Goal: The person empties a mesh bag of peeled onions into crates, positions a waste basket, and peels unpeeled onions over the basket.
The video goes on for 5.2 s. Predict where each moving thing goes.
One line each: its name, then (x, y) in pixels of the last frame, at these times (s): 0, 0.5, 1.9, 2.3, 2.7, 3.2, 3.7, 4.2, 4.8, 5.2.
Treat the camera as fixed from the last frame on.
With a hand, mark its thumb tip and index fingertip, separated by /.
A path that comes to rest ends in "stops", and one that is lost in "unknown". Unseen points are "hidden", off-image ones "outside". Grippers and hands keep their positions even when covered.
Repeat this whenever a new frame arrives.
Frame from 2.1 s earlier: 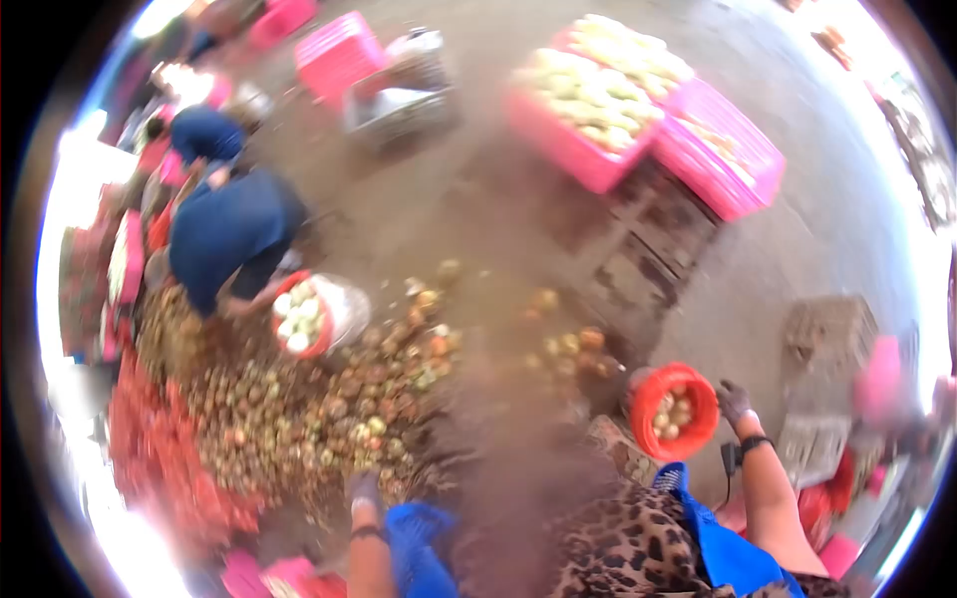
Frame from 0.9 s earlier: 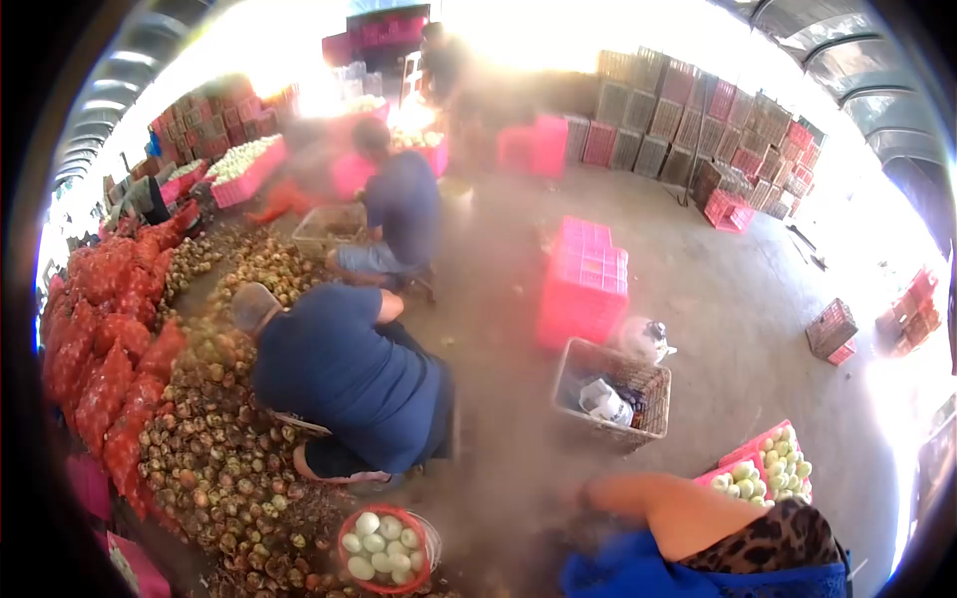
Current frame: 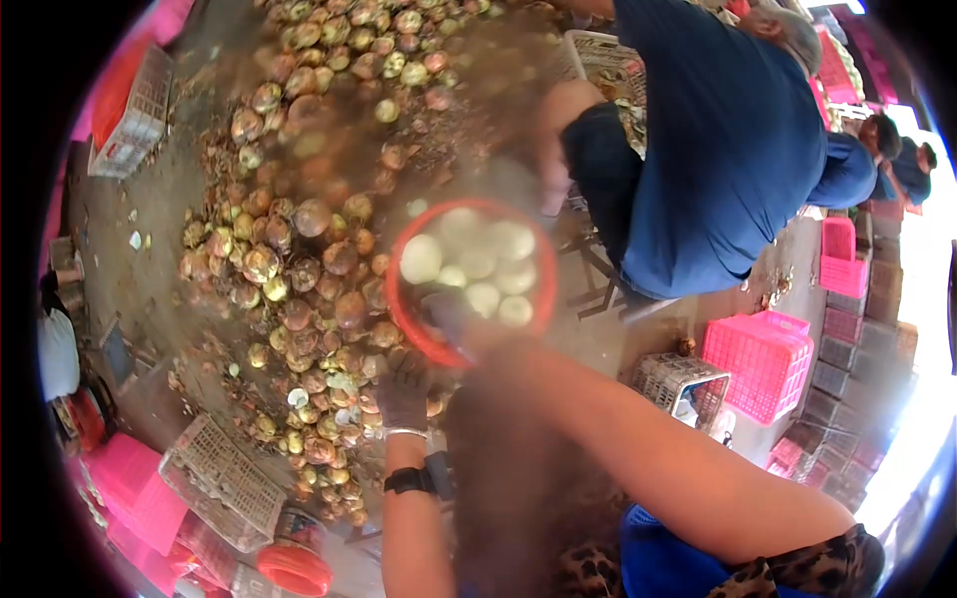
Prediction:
red mesh bag: (471, 281) (471, 281) (471, 281) (465, 283) (468, 281) (465, 274) (455, 271) (452, 270) (459, 288) (464, 282)
left hand: (382, 363)/(406, 353) (347, 384)/(365, 373) (303, 292)/(348, 243) (388, 327)/(410, 316) (383, 318)/(393, 312) (396, 321)/(396, 318) (375, 286)/(377, 282) (395, 326)/(396, 332) (362, 455)/(376, 464) (225, 414)/(240, 412)
right hand: (423, 300)/(412, 298) (403, 290)/(396, 292) (342, 228)/(336, 221) (443, 204)/(446, 189) (466, 197)/(468, 188) (485, 194)/(486, 187) (461, 185)/(465, 186) (478, 182)/(482, 194) (583, 194)/(583, 202) (541, 194)/(531, 178)

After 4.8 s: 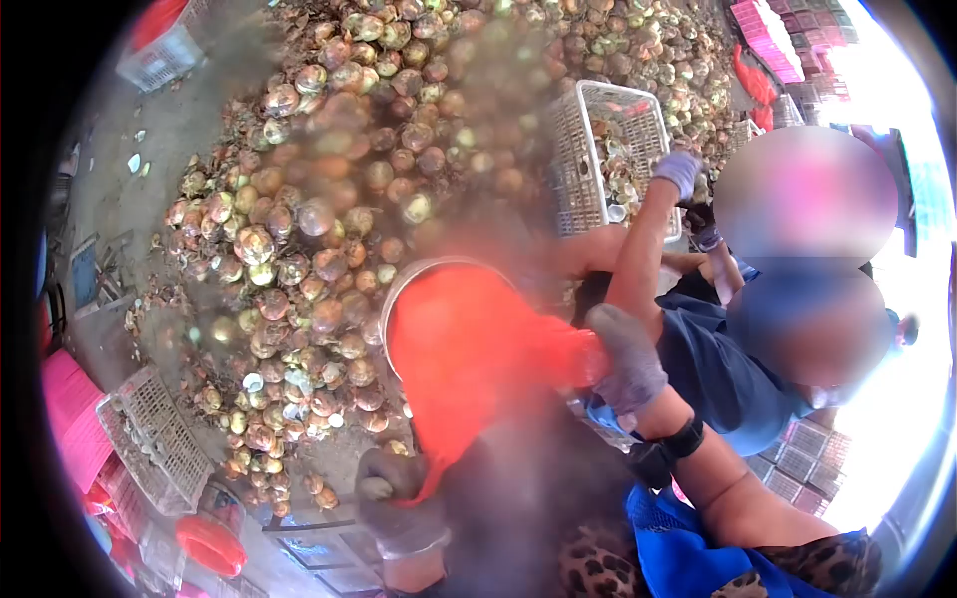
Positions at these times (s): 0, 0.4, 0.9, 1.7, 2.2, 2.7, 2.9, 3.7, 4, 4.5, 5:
red mesh bag: (471, 359) (496, 377) (462, 321) (472, 360) (451, 346) (411, 450) (438, 418) (461, 393) (458, 462) outside outside
left hand: (384, 484)/(390, 491) (265, 435)/(280, 436) (433, 345)/(428, 346) (498, 394)/(484, 395) (519, 428)/(517, 424) (381, 537)/(376, 530) (384, 560)/(383, 555) outside/(457, 593) (548, 593)/(550, 587) (570, 576)/(568, 572) (496, 580)/(498, 579)
right hand: (591, 321)/(588, 324) (559, 309)/(554, 292) (454, 316)/(456, 315) (545, 395)/(535, 393) (484, 393)/(475, 394) (521, 470)/(519, 481) (516, 456)/(504, 450) (542, 412)/(551, 396) (550, 428)/(560, 401) outside outside

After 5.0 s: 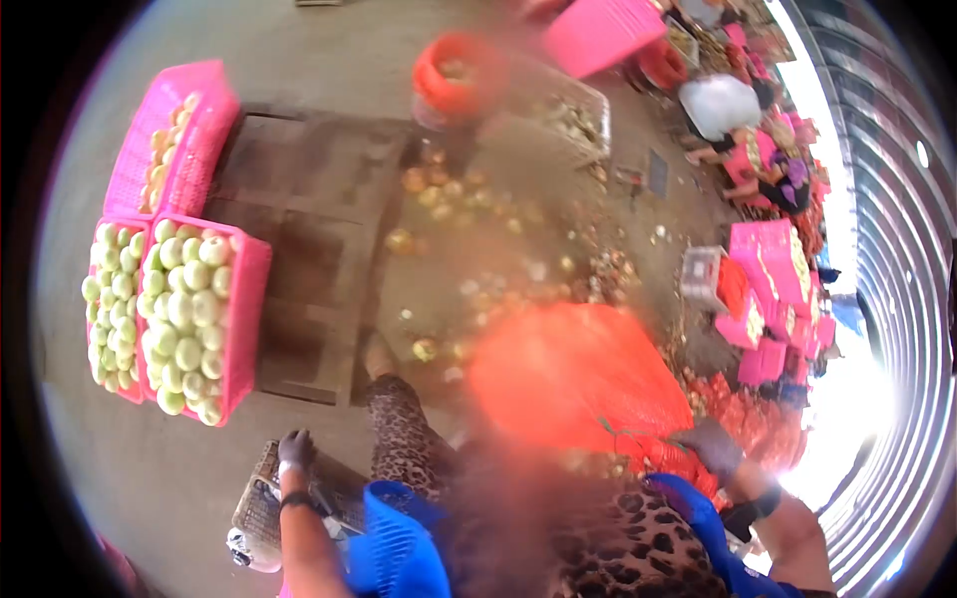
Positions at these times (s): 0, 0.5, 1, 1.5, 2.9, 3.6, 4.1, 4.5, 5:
red mesh bag: (580, 381) (470, 229) (453, 107) (317, 34) (100, 115) (111, 114) hidden hidden hidden
left hand: (307, 429)/(308, 432) (353, 284)/(371, 295) (409, 234)/(426, 239) (325, 164)/(346, 164) (104, 124)/(107, 124) (99, 183)/(118, 168) unknown
right hand: (671, 445)/(674, 440) (699, 205)/(672, 198) outside unknown

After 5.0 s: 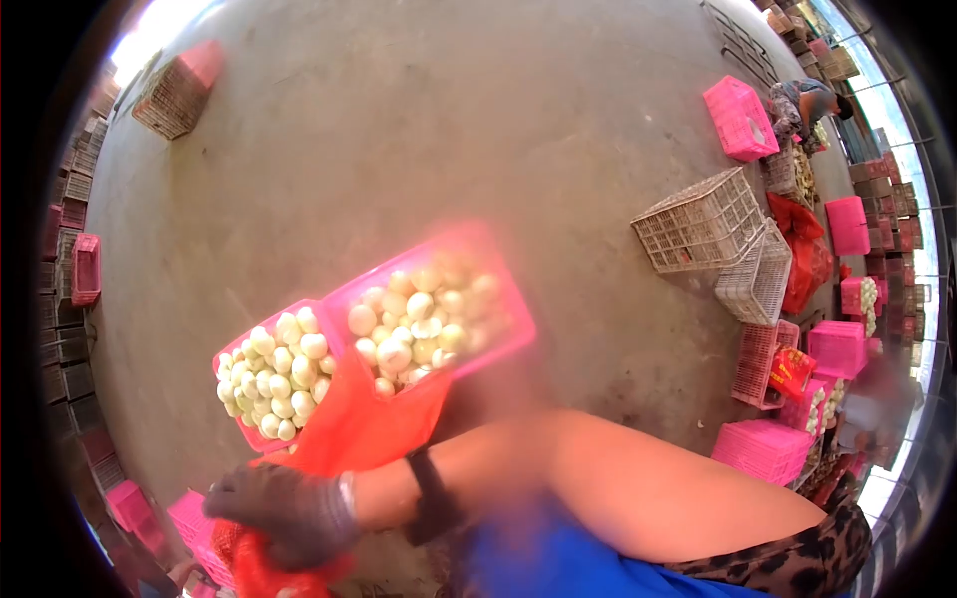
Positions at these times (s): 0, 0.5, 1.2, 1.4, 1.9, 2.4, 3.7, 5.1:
red mesh bag: (351, 441) (320, 437) (314, 397) (273, 406) (211, 356) (236, 355) outside outside
left hand: (251, 510)/(245, 497) (310, 498)/(292, 487) (255, 429)/(254, 414) (236, 433)/(237, 414) (164, 393)/(167, 357) (243, 401)/(228, 385) outside outside
right hand: (273, 545)/(213, 502) (268, 430)/(277, 420) (285, 478)/(258, 451) (339, 426)/(307, 370) (238, 281)/(226, 269) (248, 247)/(240, 235) (309, 575)/(303, 571) outside

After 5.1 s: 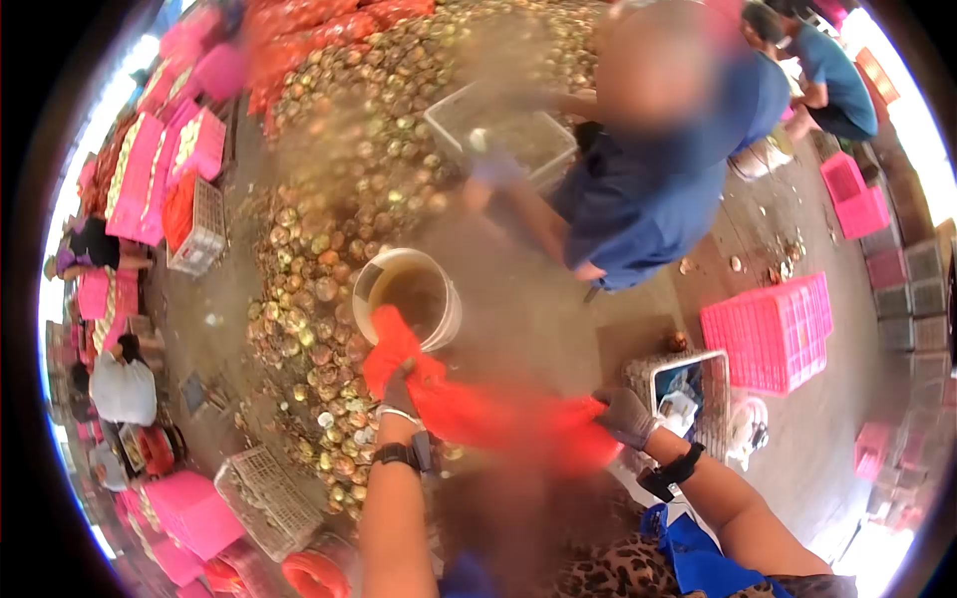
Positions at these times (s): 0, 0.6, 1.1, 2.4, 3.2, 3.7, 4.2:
red mesh bag: (486, 411) (443, 323) (371, 274) (370, 289) (374, 278) (384, 282) (406, 306)
left hand: (409, 359)/(421, 357) (410, 298)/(406, 308) (415, 339)/(407, 331) (338, 343)/(342, 351) (364, 313)/(363, 306) (344, 323)/(348, 327) (411, 365)/(411, 364)
right hand: (589, 415)/(586, 402) (461, 317)/(458, 316) (355, 238)/(358, 243) (420, 251)/(418, 251) (409, 329)/(403, 325) (409, 220)/(416, 227) (461, 296)/(469, 295)

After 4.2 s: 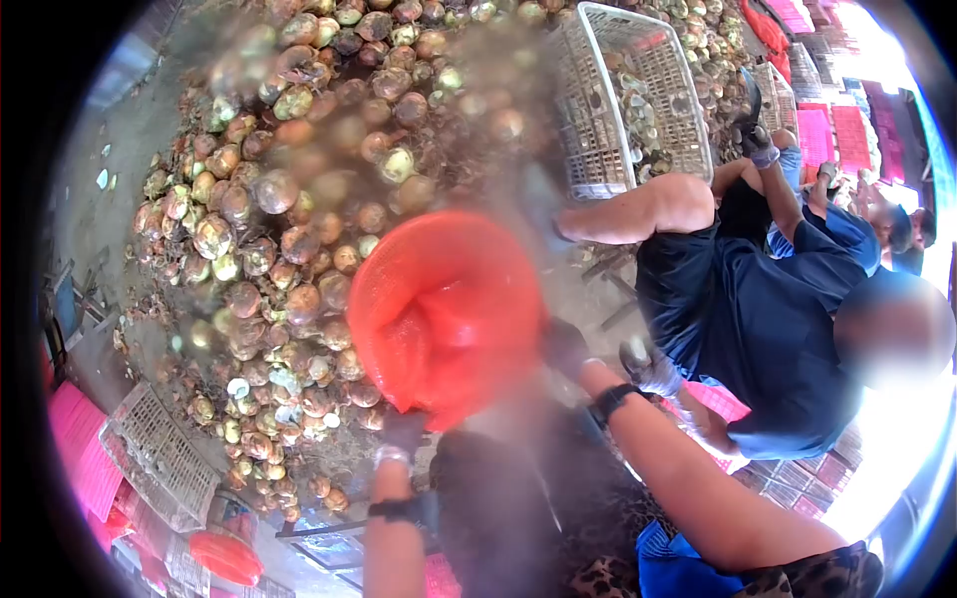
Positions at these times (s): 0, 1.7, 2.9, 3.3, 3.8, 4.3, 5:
red mesh bag: (446, 317) (407, 341) stops
white plastic basket of onion peels: (157, 456) (157, 456) (157, 456) (164, 468) (151, 450) (160, 464) (156, 476)
low blue-grey stool: (64, 306) (64, 306) (64, 306) hidden hidden hidden (102, 354)
left hand: (424, 406)/(417, 393) outside (209, 528)/(208, 526) (171, 504)/(180, 495) (163, 490)/(171, 492) (140, 433)/(142, 427) (113, 402)/(116, 397)
right hand: (536, 330)/(539, 324) (156, 573)/(157, 565) (106, 508)/(108, 501) (134, 509)/(131, 502) (123, 486)/(121, 480) (135, 487)/(133, 481) (109, 482)/(110, 480)

